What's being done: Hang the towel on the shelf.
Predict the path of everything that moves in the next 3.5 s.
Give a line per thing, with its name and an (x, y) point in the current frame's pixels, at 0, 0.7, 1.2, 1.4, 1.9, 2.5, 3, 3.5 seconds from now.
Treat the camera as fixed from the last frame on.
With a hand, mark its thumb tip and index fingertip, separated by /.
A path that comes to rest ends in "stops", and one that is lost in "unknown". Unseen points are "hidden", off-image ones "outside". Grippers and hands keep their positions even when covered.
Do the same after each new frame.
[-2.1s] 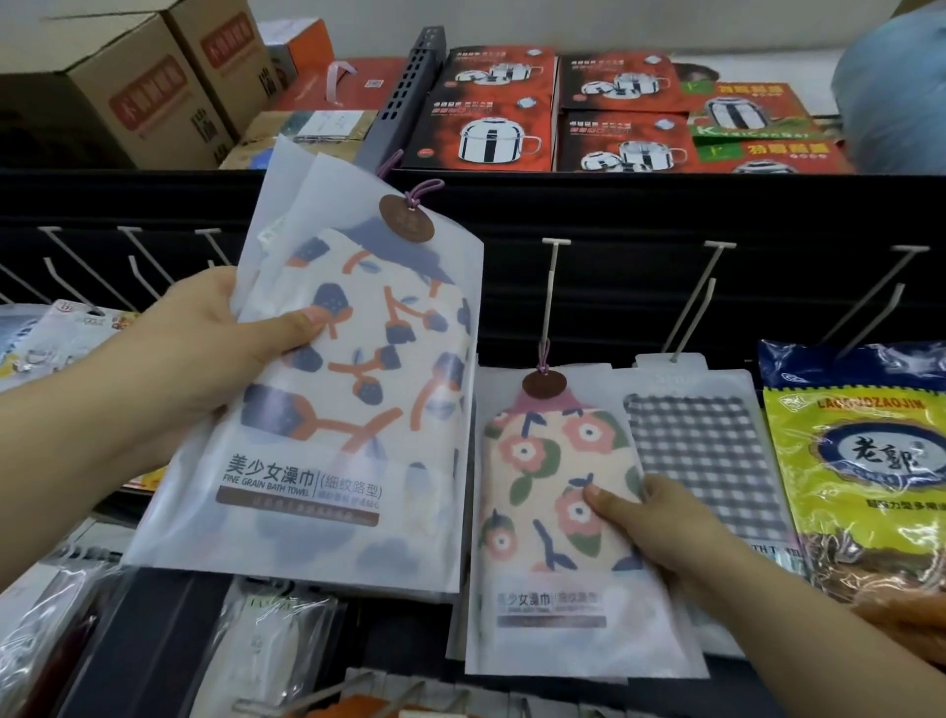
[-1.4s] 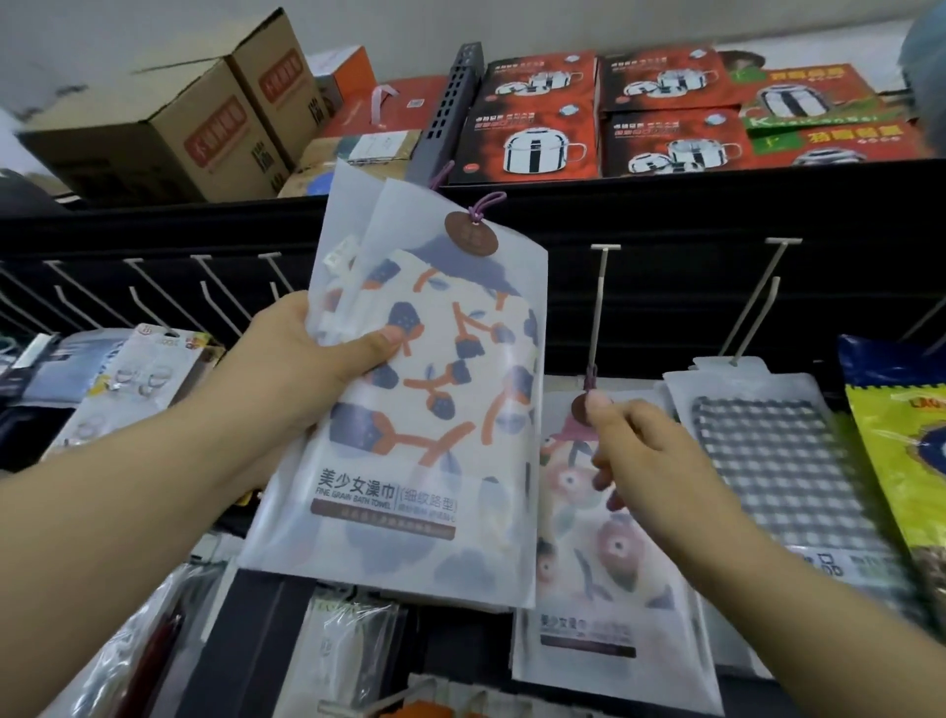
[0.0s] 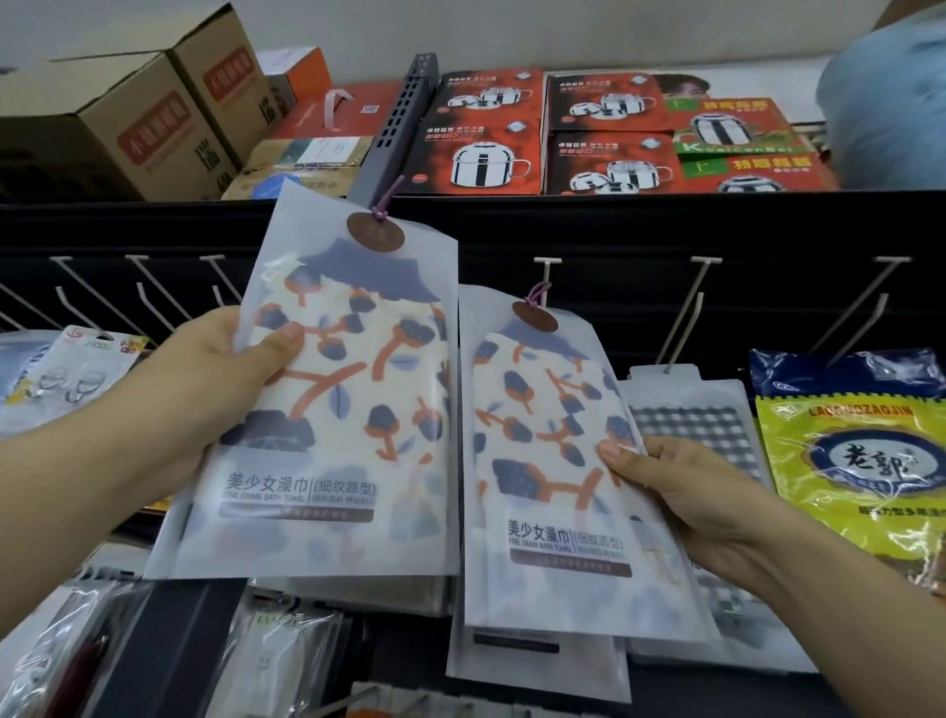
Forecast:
blue and orange patterned bath towel pack: (562, 466) (566, 519) (529, 544) (526, 544) (530, 665) stops
blue and orange patterned bath towel pack: (340, 397) (336, 397) (340, 398) (341, 398) (383, 431) (535, 487) (548, 488) (561, 495)
left hand: (301, 318)/(314, 332) (301, 316)/(313, 331) (300, 316)/(310, 329) (296, 312)/(311, 329) (326, 326)/(323, 362) (303, 361)/(308, 383) stops
right hand: (591, 453)/(577, 469) (591, 500)/(584, 519) (560, 554)/(584, 553) (537, 479)/(566, 480) (451, 401)/(440, 413) (578, 459)/(570, 485) (588, 462)/(569, 479) (593, 476)/(574, 494)

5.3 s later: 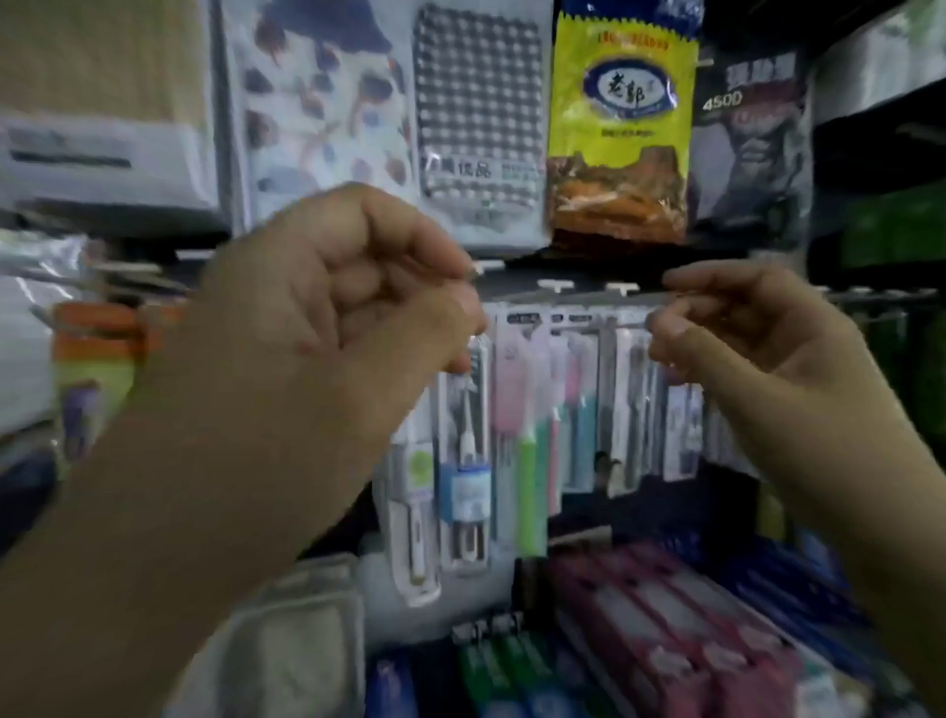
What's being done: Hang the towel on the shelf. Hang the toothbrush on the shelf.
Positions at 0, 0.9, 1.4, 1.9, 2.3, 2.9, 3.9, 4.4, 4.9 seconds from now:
left hand: (477, 279)/(476, 269) outside outside outside outside outside outside outside outside
right hand: (666, 327)/(656, 284) outside outside outside outside outside outside outside outside

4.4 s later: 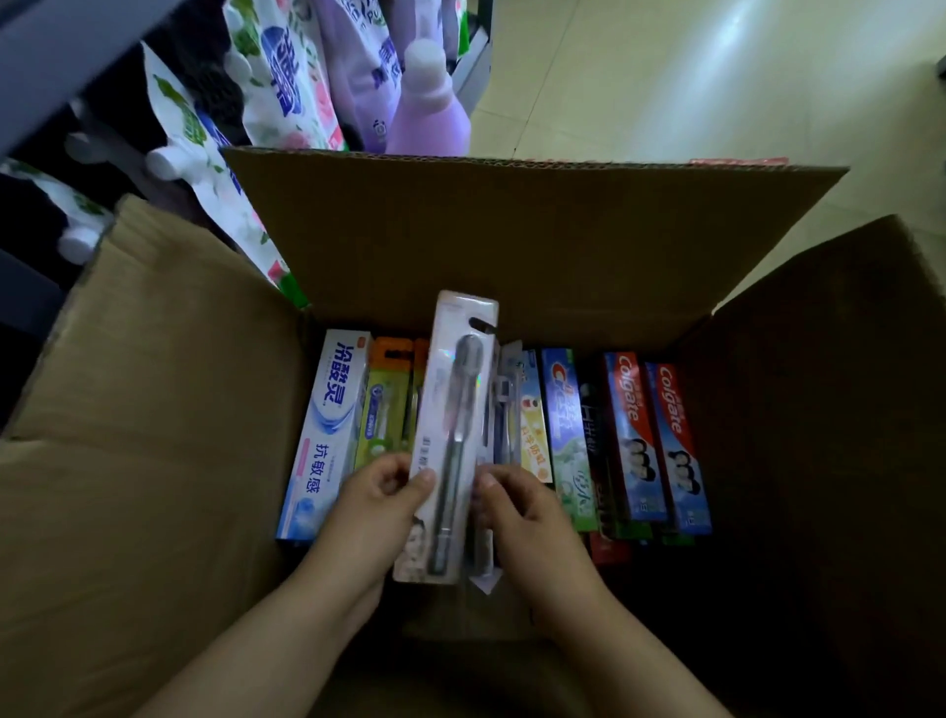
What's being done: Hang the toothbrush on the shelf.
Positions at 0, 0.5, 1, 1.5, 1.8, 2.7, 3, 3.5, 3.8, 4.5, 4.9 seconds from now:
grey toothbrush in white pack: (451, 437) (396, 456) (407, 443) (429, 434) (408, 436) (294, 445) (277, 435) (315, 433) (319, 430) (325, 428) (280, 414)
grey toothbrush in white pack: (492, 444) (504, 454) (502, 440) (489, 428) (458, 435) (339, 471) (316, 473) (372, 470) (381, 453) (389, 449) (343, 433)
blue toothbrush in pink and teal pack: (445, 445) (445, 445) (445, 445) hidden hidden (456, 454) (472, 463) (455, 452) (426, 474) (436, 455) (512, 461)
left hand: (431, 473)/(443, 466) (388, 465)/(383, 441) (393, 464)/(406, 442) (422, 465)/(431, 441) (410, 449)/(420, 434) (342, 491)/(325, 458) (321, 491)/(308, 464) (372, 494)/(369, 460) (381, 492)/(380, 454) (396, 493)/(390, 446) (342, 468)/(331, 437)
right hand: (478, 477)/(460, 478) (497, 504)/(496, 495) (513, 505)/(493, 499) (500, 501)/(477, 490) (472, 508)/(451, 500) (429, 498)/(480, 457) (444, 501)/(485, 474) (436, 502)/(438, 466) (425, 507)/(408, 485) (442, 490)/(423, 466) (514, 475)/(506, 468)

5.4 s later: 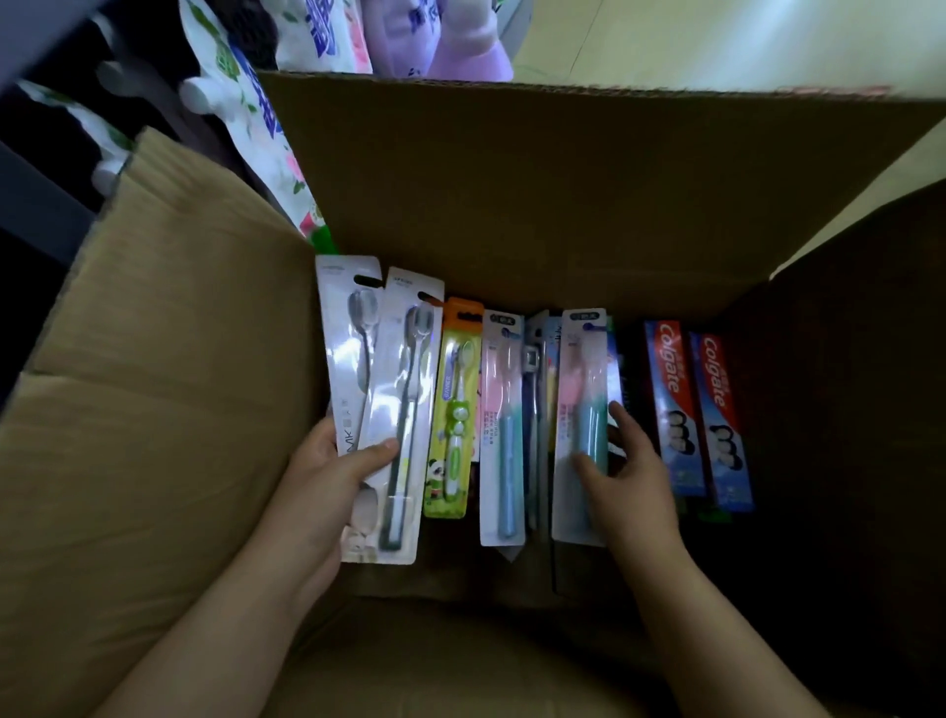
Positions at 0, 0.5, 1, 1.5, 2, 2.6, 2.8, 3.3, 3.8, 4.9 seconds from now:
grey toothbrush in white pack: (352, 385) (378, 416) (398, 410) (342, 382) (352, 389) (355, 397) (373, 402) (374, 416) (361, 403) (375, 416)
grey toothbrush in white pack: (399, 415) (422, 456) (444, 450) (386, 415) (402, 425) (417, 430) (424, 432) (422, 449) (413, 437) (435, 450)
blue toothbrush in pink and teal pack: (582, 426) (597, 424) (597, 424) (597, 424) (597, 424) (597, 424) (597, 424) (597, 424) (594, 425) (495, 434)
blue toothbrush in pink and teal pack: (503, 426) (503, 426) (505, 435) (567, 432) (546, 452) (520, 451) (490, 445) (479, 450) (467, 437) hidden
left hand: (398, 439)/(399, 404) (413, 461)/(413, 436) (424, 465)/(426, 441) (379, 427)/(374, 399) (397, 424)/(392, 388) (410, 441)/(395, 399) (417, 442)/(418, 412) (436, 475)/(418, 420) (428, 465)/(400, 401) (453, 489)/(429, 419)
right hand: (578, 448)/(612, 395) (512, 480)/(527, 504) (506, 496)/(523, 479) (607, 475)/(602, 469) (559, 547)/(560, 537) (528, 532)/(523, 521) (488, 532)/(482, 523) (477, 523)/(467, 505) (574, 500)/(621, 452) (471, 497)/(470, 462)

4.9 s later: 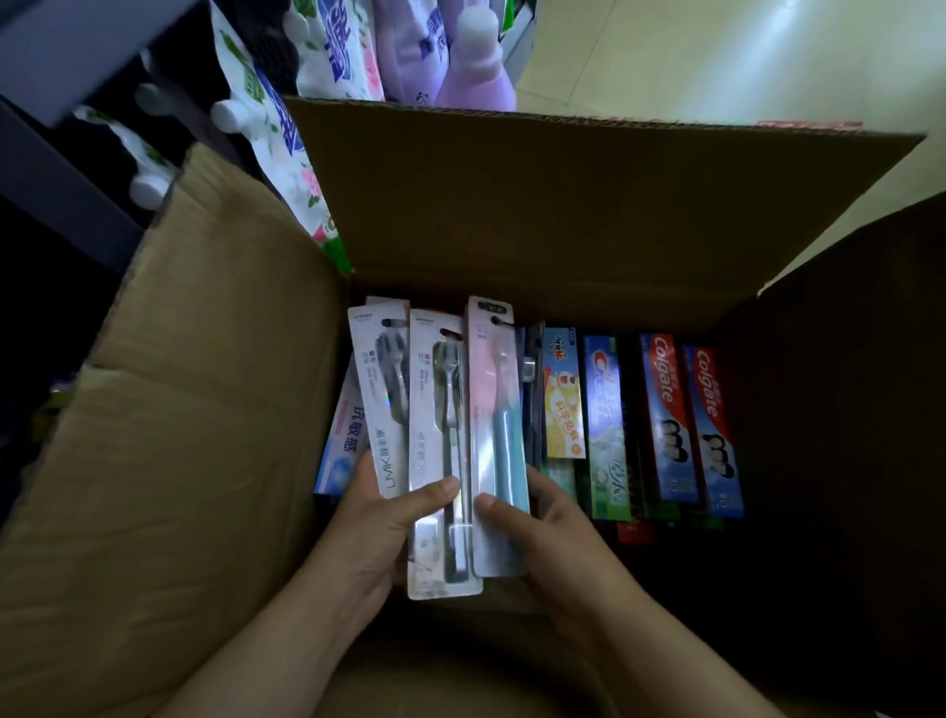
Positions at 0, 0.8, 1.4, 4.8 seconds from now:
grey toothbrush in white pack: (384, 417) (368, 404) (383, 403) hidden
grey toothbrush in white pack: (440, 452) (416, 440) (429, 439) hidden
blue toothbrush in pink and teal pack: (498, 437) (607, 431) (610, 430) hidden
left hand: (458, 488)/(434, 423) (421, 452)/(422, 425) (433, 453)/(430, 420) unknown
right hand: (474, 497)/(473, 464) (587, 485)/(618, 443) (534, 479)/(540, 485) unknown

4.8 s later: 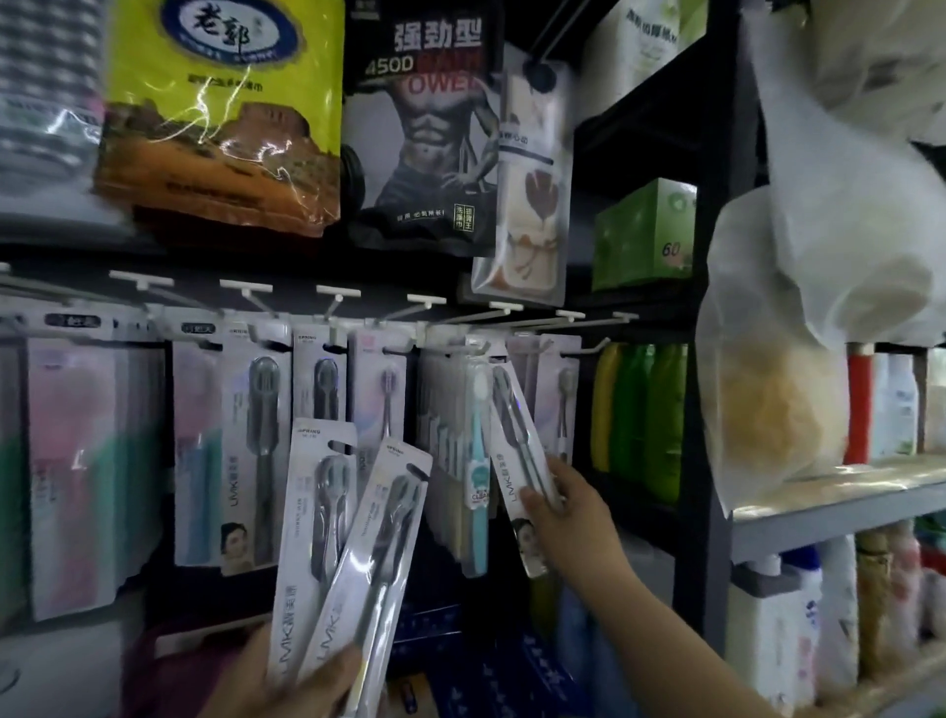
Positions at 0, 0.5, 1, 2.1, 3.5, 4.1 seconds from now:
grey toothbrush in white pack: hidden hidden (330, 580) (350, 599) (371, 566) (544, 531)
grey toothbrush in white pack: hidden hidden (389, 598) (535, 471) (502, 424) hidden
grey toothbrush in white pack: (520, 459) (504, 449) hidden hidden hidden hidden
right hand: (527, 487)/(538, 453) (496, 472)/(517, 447) (407, 662)/(430, 629) (558, 488)/(550, 461) (490, 552)/(502, 529) (566, 539)/(549, 540)

